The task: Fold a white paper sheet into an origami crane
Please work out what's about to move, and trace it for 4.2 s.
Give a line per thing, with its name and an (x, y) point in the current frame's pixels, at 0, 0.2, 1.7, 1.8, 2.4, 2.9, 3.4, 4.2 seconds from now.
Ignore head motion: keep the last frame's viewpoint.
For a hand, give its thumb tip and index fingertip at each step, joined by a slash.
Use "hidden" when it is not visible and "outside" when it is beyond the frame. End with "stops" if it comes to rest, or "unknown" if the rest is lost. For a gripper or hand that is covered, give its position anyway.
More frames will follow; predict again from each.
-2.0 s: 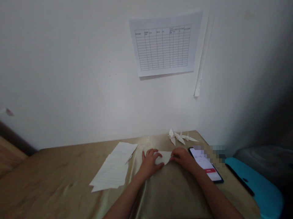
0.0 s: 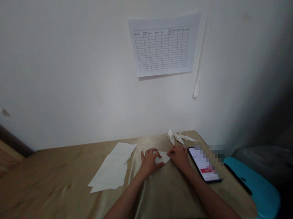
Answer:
right hand: (169, 153)/(169, 155) (169, 153)/(169, 155) (168, 160)/(170, 153) (171, 158)/(171, 152) (179, 155)/(172, 152) (172, 152)/(171, 152) (169, 159)/(169, 152) (167, 163)/(168, 152)

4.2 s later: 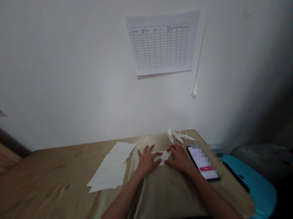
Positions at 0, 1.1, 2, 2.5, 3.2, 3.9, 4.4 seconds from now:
left hand: (160, 161)/(161, 154) (163, 165)/(161, 155) (162, 163)/(161, 155) (162, 163)/(161, 155) (162, 163)/(161, 155) (161, 163)/(161, 155) (165, 167)/(161, 154)
right hand: (166, 162)/(167, 151) (172, 154)/(169, 151) (173, 152)/(170, 151) (167, 161)/(167, 151) (167, 161)/(167, 152) (173, 152)/(169, 151) (175, 151)/(170, 151)

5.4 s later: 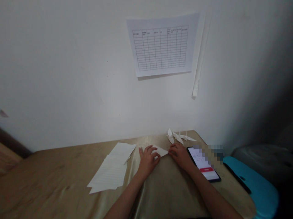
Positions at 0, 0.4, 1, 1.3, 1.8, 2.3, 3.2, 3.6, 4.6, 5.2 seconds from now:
left hand: (159, 158)/(160, 158) (158, 156)/(159, 157) (154, 151)/(155, 151) (155, 157)/(155, 158) (155, 158)/(156, 152) (156, 159)/(156, 153) (160, 163)/(160, 155) (161, 162)/(160, 155) (161, 163)/(161, 155) (162, 164)/(163, 156)
right hand: (170, 152)/(169, 153) (170, 155)/(166, 148) (169, 149)/(169, 150) (170, 155)/(169, 149) (167, 166)/(163, 156) (168, 161)/(164, 159) (167, 152)/(167, 153) stops

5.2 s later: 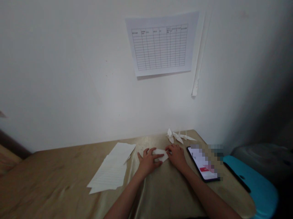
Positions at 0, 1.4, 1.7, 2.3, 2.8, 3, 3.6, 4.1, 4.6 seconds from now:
right hand: (168, 152)/(166, 151) (169, 156)/(168, 148) (175, 154)/(169, 147) (177, 151)/(171, 147) (173, 149)/(171, 150) (172, 151)/(171, 149) (167, 160)/(170, 150) (168, 159)/(170, 152) (167, 161)/(170, 153)

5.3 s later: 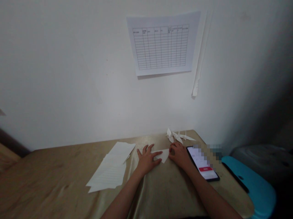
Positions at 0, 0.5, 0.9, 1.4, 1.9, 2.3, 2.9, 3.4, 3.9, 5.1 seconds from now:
folded white paper sheet: (163, 155) (163, 154) (163, 154) (163, 154) (162, 154) (161, 156) (164, 148) (162, 151) (163, 152) (163, 156)
left hand: (161, 161)/(161, 153) (161, 161)/(162, 153) (161, 161)/(161, 153) (161, 161)/(162, 153) (160, 160)/(157, 150) (158, 160)/(159, 150) (157, 155)/(155, 148) (158, 157)/(159, 149) (161, 157)/(159, 148) (160, 161)/(161, 147)
right hand: (171, 153)/(170, 151) (174, 149)/(171, 148) (174, 147)/(172, 147) (174, 147)/(172, 147) (173, 149)/(170, 147) (168, 154)/(163, 149) (169, 149)/(168, 149) (165, 151)/(165, 152) (166, 153)/(164, 148) (165, 154)/(163, 149)

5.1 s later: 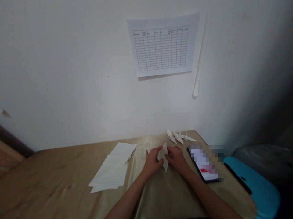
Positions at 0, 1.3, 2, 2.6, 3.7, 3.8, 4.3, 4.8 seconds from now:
left hand: (161, 162)/(162, 148) (159, 157)/(161, 150) (158, 154)/(161, 152) (160, 159)/(163, 154) (164, 159)/(166, 153) stops
right hand: (166, 155)/(164, 150) (169, 153)/(164, 149) (169, 152)/(166, 153) (173, 155)/(167, 151) (170, 157)/(168, 152) stops

